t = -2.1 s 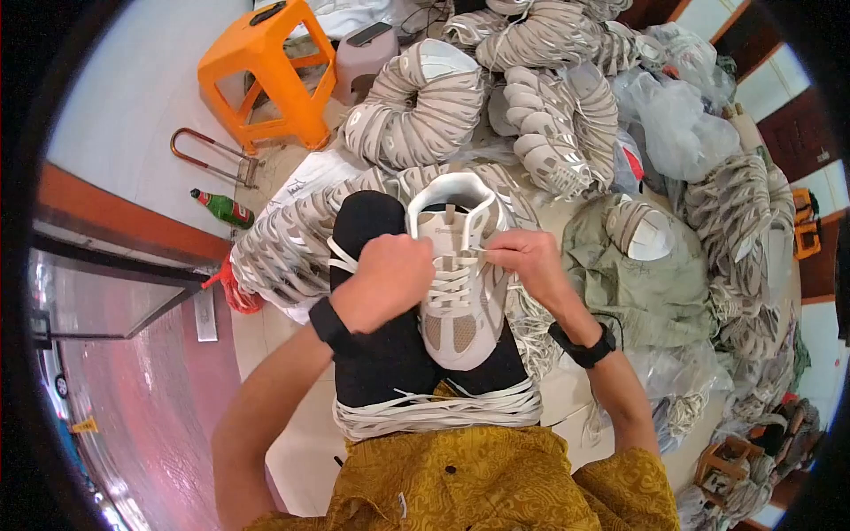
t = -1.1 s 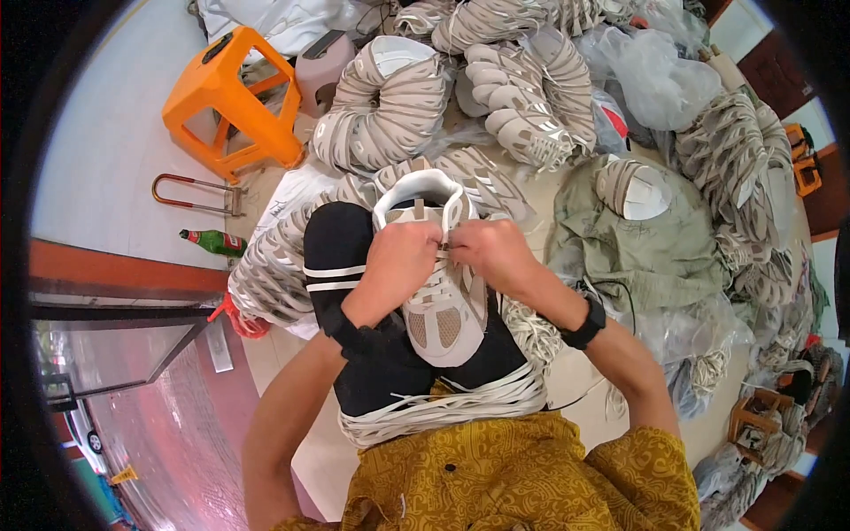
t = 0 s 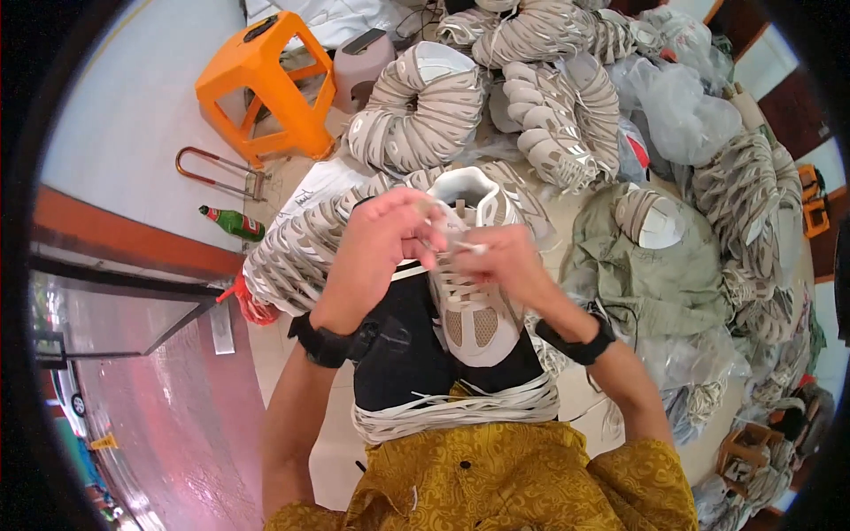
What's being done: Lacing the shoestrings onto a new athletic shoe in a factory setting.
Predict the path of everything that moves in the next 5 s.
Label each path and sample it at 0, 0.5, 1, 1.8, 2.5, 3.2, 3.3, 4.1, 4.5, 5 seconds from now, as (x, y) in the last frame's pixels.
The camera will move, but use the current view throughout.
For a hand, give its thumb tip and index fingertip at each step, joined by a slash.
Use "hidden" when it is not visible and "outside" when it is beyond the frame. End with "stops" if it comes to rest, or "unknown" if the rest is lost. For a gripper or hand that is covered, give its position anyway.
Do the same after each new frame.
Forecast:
left hand: (421, 205)/(437, 211) (208, 215)/(215, 204) (192, 206)/(199, 195) (161, 211)/(164, 202) (418, 238)/(417, 235) (434, 259)/(436, 249) (435, 259)/(437, 250) (436, 258)/(432, 258) (460, 240)/(459, 243) (476, 239)/(474, 242)
right hand: (458, 259)/(460, 261) (688, 165)/(677, 162) (735, 179)/(727, 172) (712, 182)/(706, 176) (469, 277)/(469, 268) (502, 257)/(497, 253) (508, 254)/(501, 251) (500, 250)/(499, 247) (495, 251)/(502, 251) (500, 254)/(501, 244)

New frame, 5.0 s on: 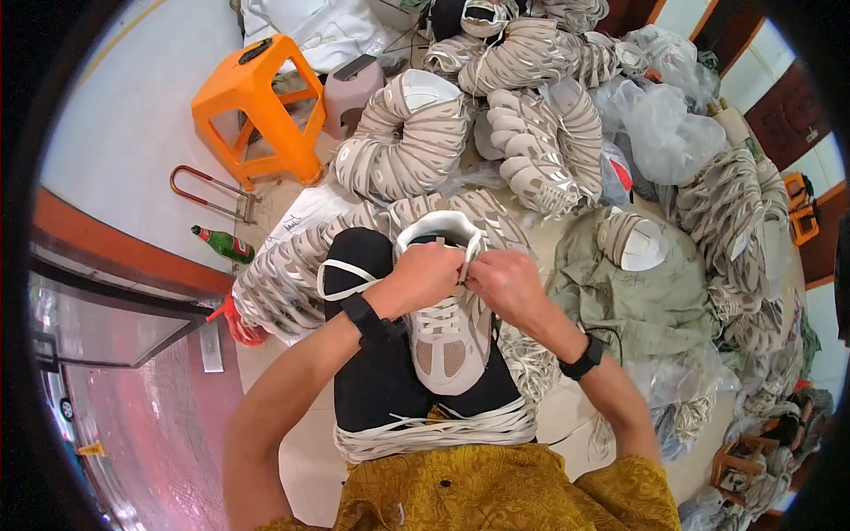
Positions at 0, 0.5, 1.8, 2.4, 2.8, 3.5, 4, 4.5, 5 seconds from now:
flat cream shoelace: (440, 308) (427, 294) (426, 282) (428, 279) (428, 288) (432, 302) (437, 293) (437, 309) (437, 308)
left hand: (453, 269)/(451, 271) (371, 272)/(371, 289) (227, 222)/(230, 212) (224, 224)/(228, 218) (387, 255)/(389, 249) (414, 276)/(411, 272) (409, 273)/(409, 272) (440, 261)/(440, 262) (445, 264)/(445, 264)
right hand: (475, 283)/(476, 273) (467, 273)/(459, 251) (662, 195)/(650, 192) (683, 198)/(673, 194) (493, 250)/(494, 246) (455, 281)/(453, 276) (474, 270)/(474, 266) stops

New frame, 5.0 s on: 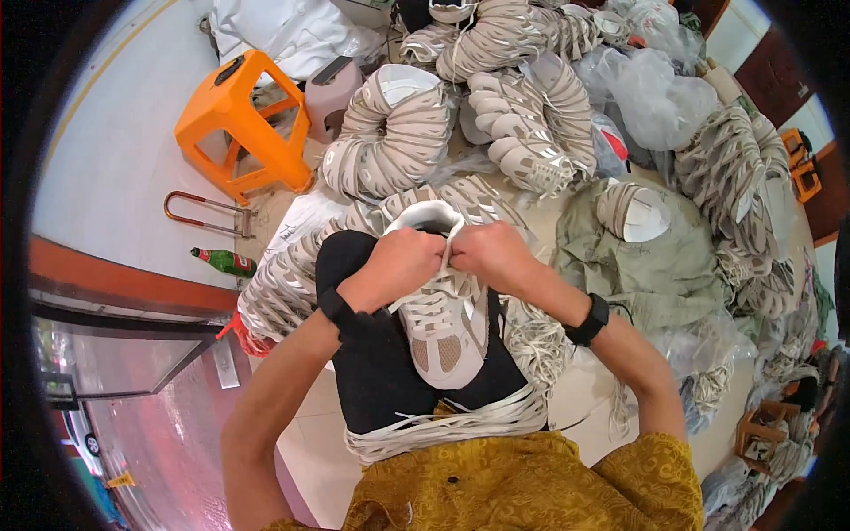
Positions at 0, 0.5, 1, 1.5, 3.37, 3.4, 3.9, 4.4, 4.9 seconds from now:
beige and white sneaker upper: (442, 297) (437, 290) (442, 288) (443, 291) (430, 257) (429, 252) (374, 218) (436, 331) (445, 321)
flat cream shoelace: (429, 303) (417, 288) (410, 286) (429, 295) (387, 268) stops
beige and white sneaker upper: hidden hidden hidden hidden (495, 223) (495, 227) (480, 153) (555, 91) (436, 180)
left hand: (434, 257)/(434, 257) (313, 187)/(312, 188) (351, 229)/(355, 224) (406, 267)/(401, 268) (385, 206)/(381, 218) (387, 207)/(383, 219) (285, 175)/(308, 173) (374, 222)/(369, 226) (443, 256)/(445, 242)
right hand: (458, 261)/(459, 256) (471, 248)/(450, 222) (428, 239)/(416, 219) (435, 241)/(420, 230) (485, 258)/(479, 253) (480, 261)/(476, 258) (518, 136)/(524, 137) (588, 107)/(581, 101) (456, 175)/(458, 173)

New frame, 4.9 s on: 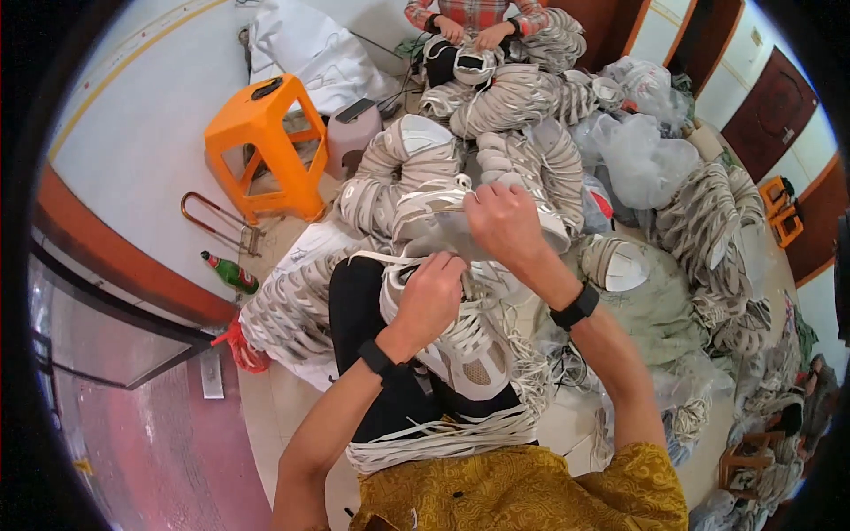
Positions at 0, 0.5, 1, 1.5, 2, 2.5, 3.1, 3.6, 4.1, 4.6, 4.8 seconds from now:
beige and white sneaker upper: (458, 335) (426, 366) (432, 376) hidden hidden hidden (556, 263) (544, 276) (512, 261) stops
beige and white sneaker upper: (458, 219) (447, 301) (448, 324) (458, 337) (455, 345) (509, 281) (531, 265) (524, 282) (494, 270) stops
left hand: (459, 281)/(462, 270) (394, 355)/(397, 352) (419, 275)/(416, 254) (398, 262)/(401, 245) (412, 265)/(416, 258) (444, 193)/(447, 189) (347, 235)/(354, 251) (364, 264)/(369, 275) (359, 281)/(363, 289) (349, 275)/(351, 284) (338, 281)/(339, 289)
right hand: (478, 215)/(480, 214) (459, 383)/(460, 369) (489, 366)/(489, 348) (480, 302)/(462, 295) (484, 294)/(466, 296) (542, 255)/(517, 234) (519, 259)/(522, 256) (510, 278)/(512, 272) (485, 265)/(486, 264) (576, 250)/(577, 244) (628, 250)/(625, 244)

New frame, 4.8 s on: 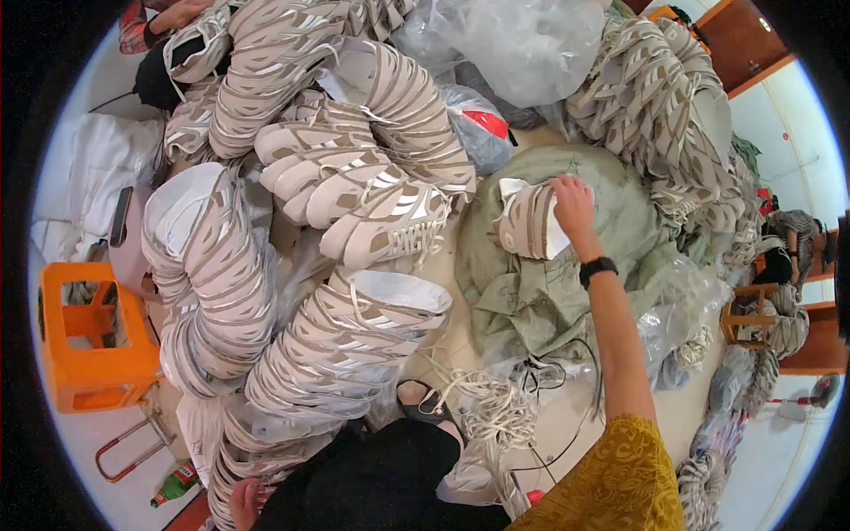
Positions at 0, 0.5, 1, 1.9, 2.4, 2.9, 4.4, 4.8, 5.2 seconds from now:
unlaced beige sneaker upper: (551, 222) (584, 258) outside (381, 529) outside outside outside stops
left hand: (248, 482)/(256, 483) (190, 499)/(200, 495) outside outside outside outside outside stops
right hand: (562, 193)/(554, 184) (588, 206)/(590, 207) outside (436, 512)/(416, 486) outside outside outside (419, 528)/(418, 526) (414, 527)/(421, 529)

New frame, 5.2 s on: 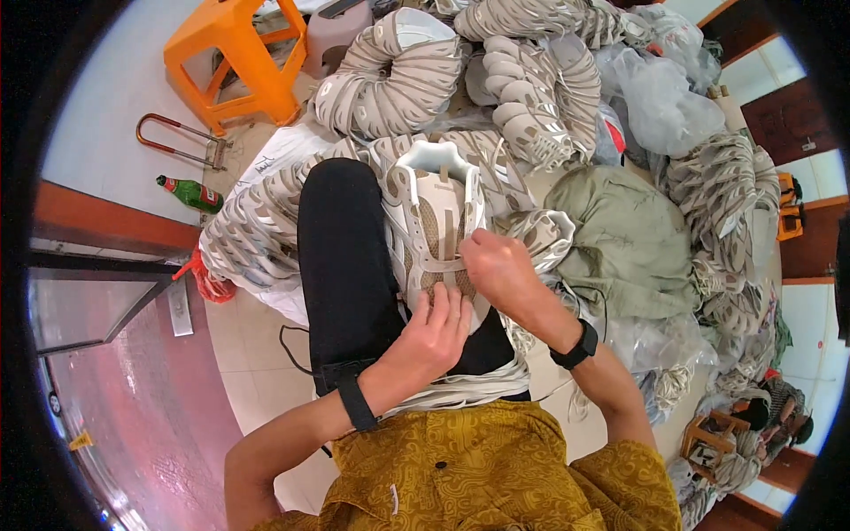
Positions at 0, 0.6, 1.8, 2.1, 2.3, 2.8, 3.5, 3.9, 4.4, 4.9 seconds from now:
left hand: (450, 330)/(459, 298) (447, 331)/(457, 299) (447, 330)/(458, 298) (447, 330)/(458, 299) (447, 330)/(458, 299) (445, 331)/(455, 300) (441, 331)/(456, 300) (435, 338)/(456, 301) stops
right hand: (467, 257)/(475, 258) (460, 262)/(460, 263) (463, 254)/(463, 250) (466, 256)/(465, 247) (470, 257)/(467, 248) (466, 260)/(459, 251) (459, 257)/(456, 252) (459, 254)/(456, 248) (457, 255)/(453, 250) (451, 249)/(447, 248)

